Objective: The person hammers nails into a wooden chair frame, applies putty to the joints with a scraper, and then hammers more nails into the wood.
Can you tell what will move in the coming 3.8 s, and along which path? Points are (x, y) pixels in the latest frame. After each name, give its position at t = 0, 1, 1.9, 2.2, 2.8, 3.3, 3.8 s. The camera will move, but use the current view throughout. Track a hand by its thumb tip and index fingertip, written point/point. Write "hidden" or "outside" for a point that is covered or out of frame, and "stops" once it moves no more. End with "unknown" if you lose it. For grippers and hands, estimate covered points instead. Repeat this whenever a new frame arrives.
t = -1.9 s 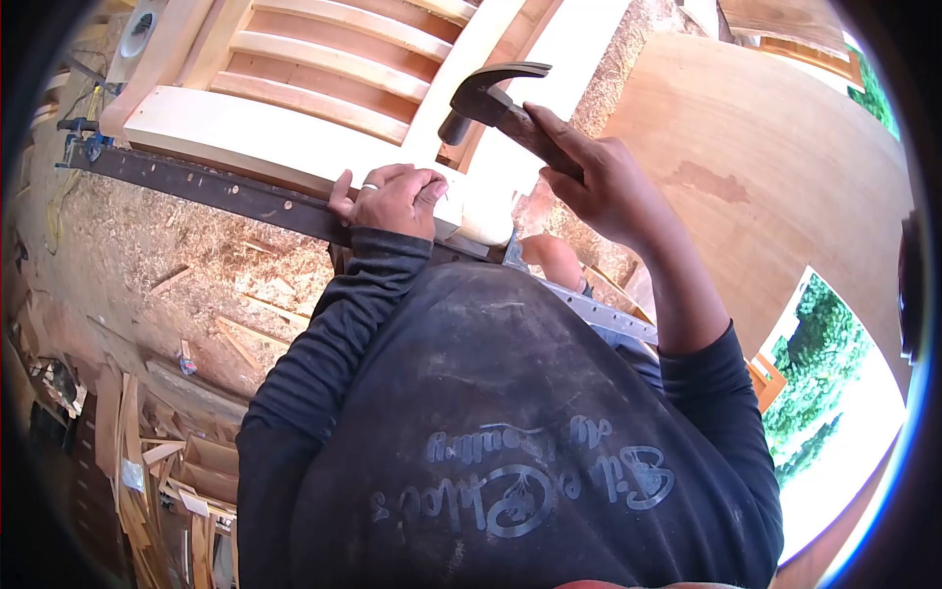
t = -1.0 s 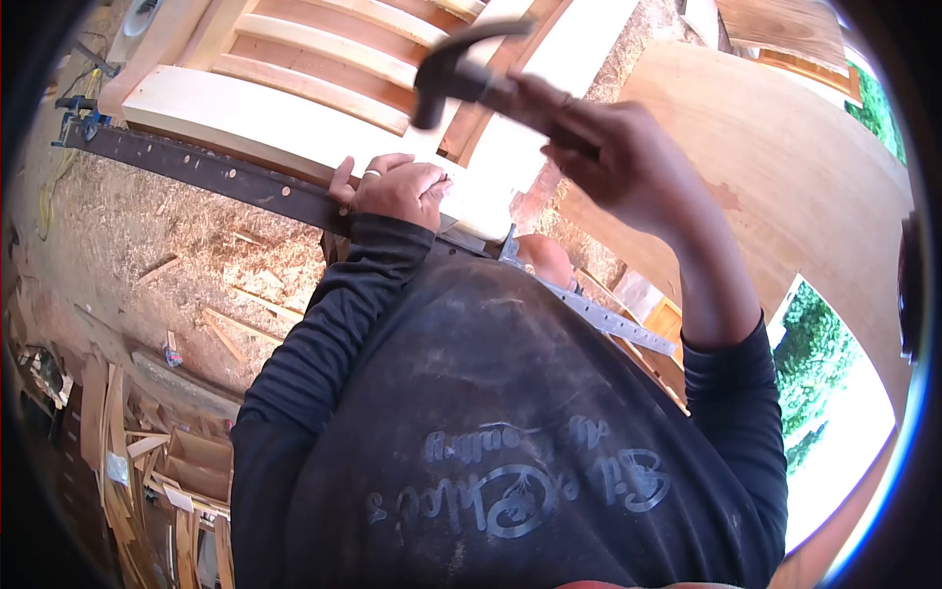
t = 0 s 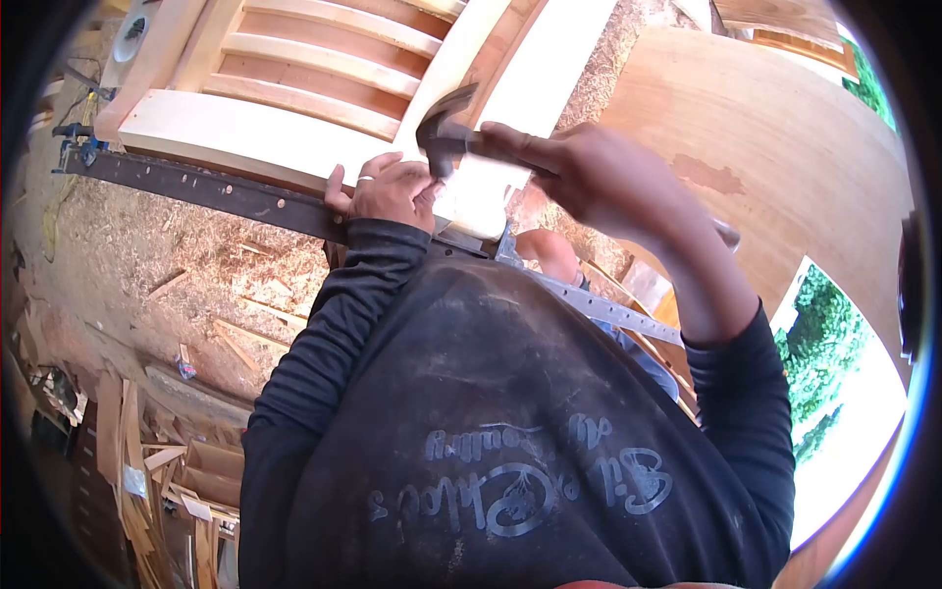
claw hammer with wooden handle: (497, 149) (638, 47) (507, 159) (647, 75) (518, 168) (541, 143) (577, 261)
left hand: (433, 184)/(430, 181) (262, 143)/(182, 192) (260, 142)/(183, 182) (263, 142)/(188, 183) (260, 138)/(188, 176) (255, 146)/(180, 180) (339, 193)/(346, 115)
right hand: (548, 164)/(500, 105) (558, 93)/(543, 19) (557, 165)/(522, 103) (588, 117)/(594, 33) (563, 190)/(521, 144) (568, 194)/(556, 125) (551, 266)/(578, 241)

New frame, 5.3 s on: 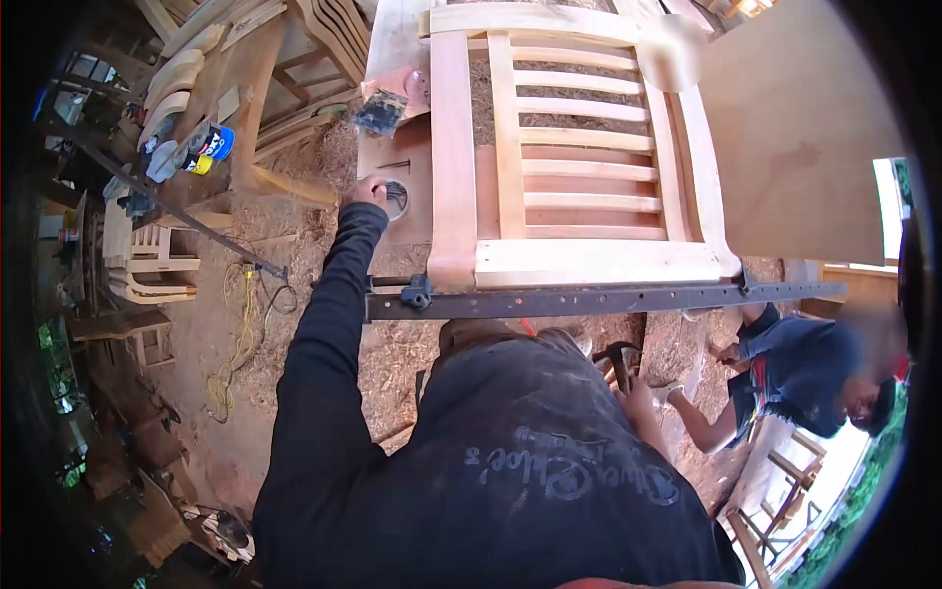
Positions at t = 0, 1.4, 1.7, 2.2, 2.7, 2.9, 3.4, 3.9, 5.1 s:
claw hammer with wooden handle: (623, 374) (654, 410) (652, 402) (655, 419) (658, 435) (650, 455) (626, 489) (649, 459) (717, 340)
left hand: (383, 186)/(384, 179) (198, 395)/(166, 392) (183, 429)/(173, 421) (180, 421)/(171, 421) (367, 358)/(359, 346) (534, 361)/(530, 351) (702, 366)/(706, 359) (702, 339)/(705, 335) (368, 399)/(350, 401)
right hand: (620, 389)/(628, 381) (641, 428)/(646, 423) (640, 417)/(643, 415) (641, 437)/(646, 430) (650, 451)/(651, 447) (640, 466)/(640, 465) (617, 498)/(618, 498) (641, 461)/(641, 463) (715, 351)/(717, 346)

